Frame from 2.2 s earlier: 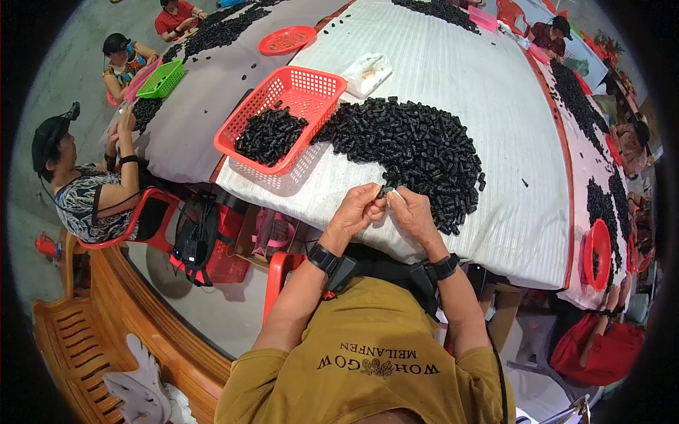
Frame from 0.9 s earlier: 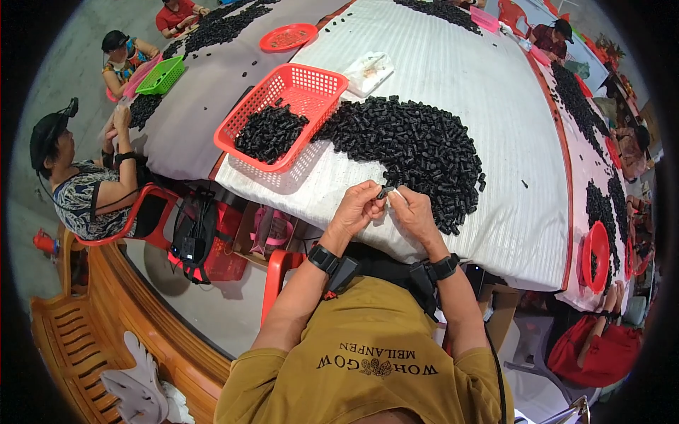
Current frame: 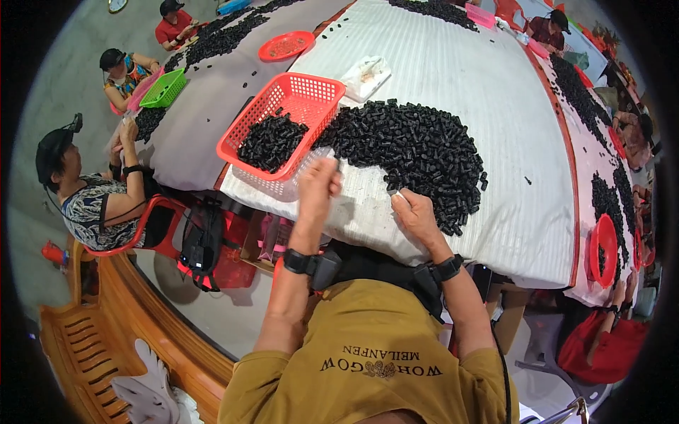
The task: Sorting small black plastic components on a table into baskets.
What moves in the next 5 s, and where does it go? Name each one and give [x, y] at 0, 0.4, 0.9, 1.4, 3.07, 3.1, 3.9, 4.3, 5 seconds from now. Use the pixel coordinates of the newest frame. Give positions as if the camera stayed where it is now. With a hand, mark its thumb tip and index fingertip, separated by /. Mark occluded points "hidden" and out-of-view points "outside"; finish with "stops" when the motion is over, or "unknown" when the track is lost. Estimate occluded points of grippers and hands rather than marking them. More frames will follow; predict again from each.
small black plastic component: hidden hidden [354, 163] [389, 200] [382, 198] stops
left hand: [332, 159]/[334, 166] [328, 146]/[329, 150] [353, 167]/[348, 165] [384, 196]/[389, 201] [376, 193]/[382, 202] [376, 193]/[382, 202] [376, 191]/[383, 199] stops

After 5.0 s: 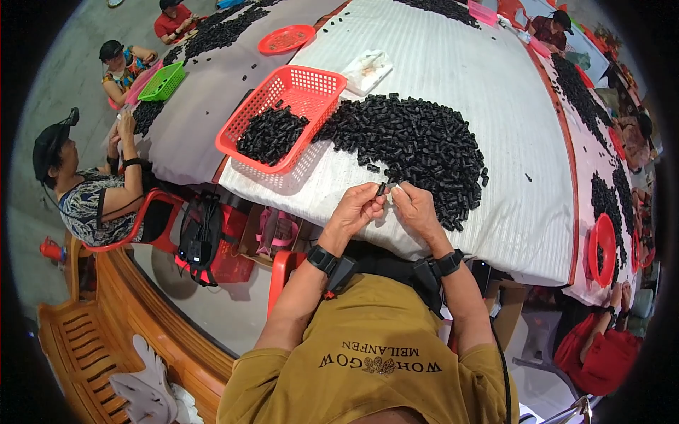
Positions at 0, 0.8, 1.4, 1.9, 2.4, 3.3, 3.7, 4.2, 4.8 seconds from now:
small black plastic component: [381, 189] [382, 192] [382, 190] [382, 192] [333, 147] hidden hidden hidden hidden
small black plastic component: [373, 167] [373, 167] [373, 167] [373, 167] [373, 167] [374, 167] [381, 186] [386, 192] [383, 193]
left hand: [375, 185]/[384, 191] [375, 186]/[382, 194] [376, 187]/[383, 194] [377, 186]/[382, 194] [324, 144]/[329, 149] [370, 170]/[370, 166] [374, 181]/[382, 188] [380, 188]/[387, 194] [378, 188]/[384, 195]

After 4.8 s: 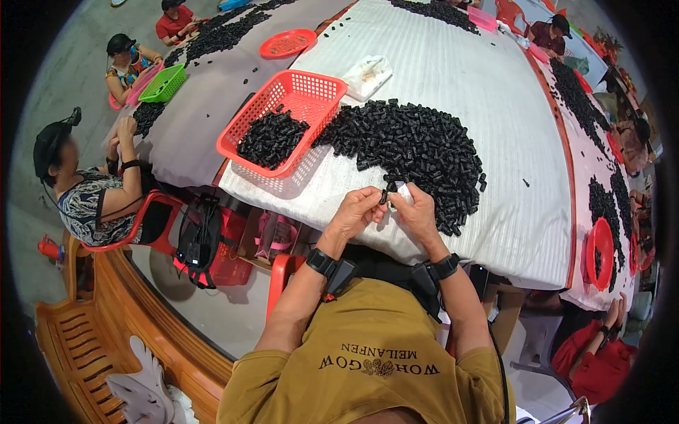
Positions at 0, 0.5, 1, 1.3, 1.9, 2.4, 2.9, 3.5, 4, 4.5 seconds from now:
small white-wrapped trimming tool: [404, 192] [404, 190] [399, 192] [404, 190] [391, 194] stops

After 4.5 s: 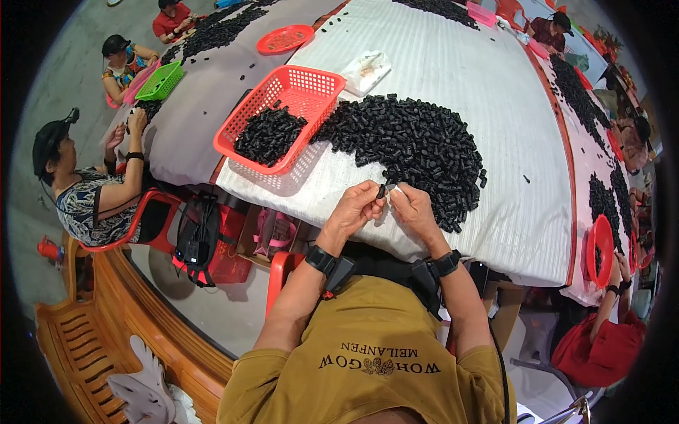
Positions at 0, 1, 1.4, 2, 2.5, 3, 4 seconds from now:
small white-wrapped trimming tool: [395, 189] [407, 186] [403, 185] [400, 185] [408, 186] [406, 189] [393, 188]
small black plastic component: hidden hidden hidden [363, 160] [387, 193] [385, 192] [381, 190]
left hand: [375, 186]/[380, 194] [376, 189]/[380, 192] [269, 118]/[268, 113] [364, 168]/[360, 163] [385, 197]/[387, 193] [385, 196]/[384, 191] [374, 185]/[382, 190]

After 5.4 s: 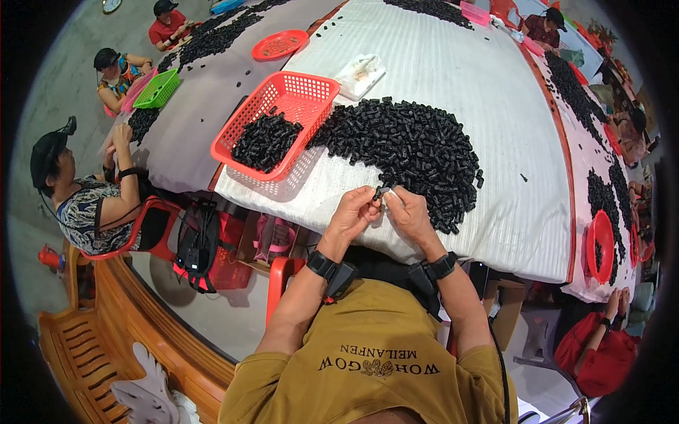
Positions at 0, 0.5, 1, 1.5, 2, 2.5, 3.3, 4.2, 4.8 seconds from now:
left hand: [371, 189]/[374, 195] [372, 189]/[374, 197] [374, 188]/[376, 197] [371, 188]/[375, 196] [373, 190]/[377, 195] [372, 190]/[385, 184] stops

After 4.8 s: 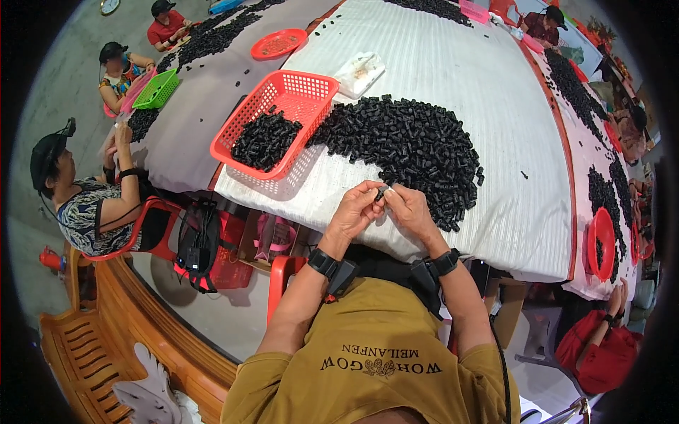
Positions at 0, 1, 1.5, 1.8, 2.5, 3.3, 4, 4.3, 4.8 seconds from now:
small white-wrapped trimming tool: [388, 190] [388, 189] [388, 190] [404, 185] [398, 185] [399, 191] [400, 190] [399, 191] [392, 188]
small black plastic component: hidden hidden [347, 150] [375, 180] [374, 186] [382, 195] [380, 195] stops
left hand: [375, 189]/[383, 186] [279, 130]/[275, 131] [352, 159]/[347, 155] [371, 187]/[366, 182] [370, 184]/[376, 183] [380, 193]/[383, 189] [375, 190]/[380, 188] [377, 195]/[385, 188] [372, 188]/[380, 193]

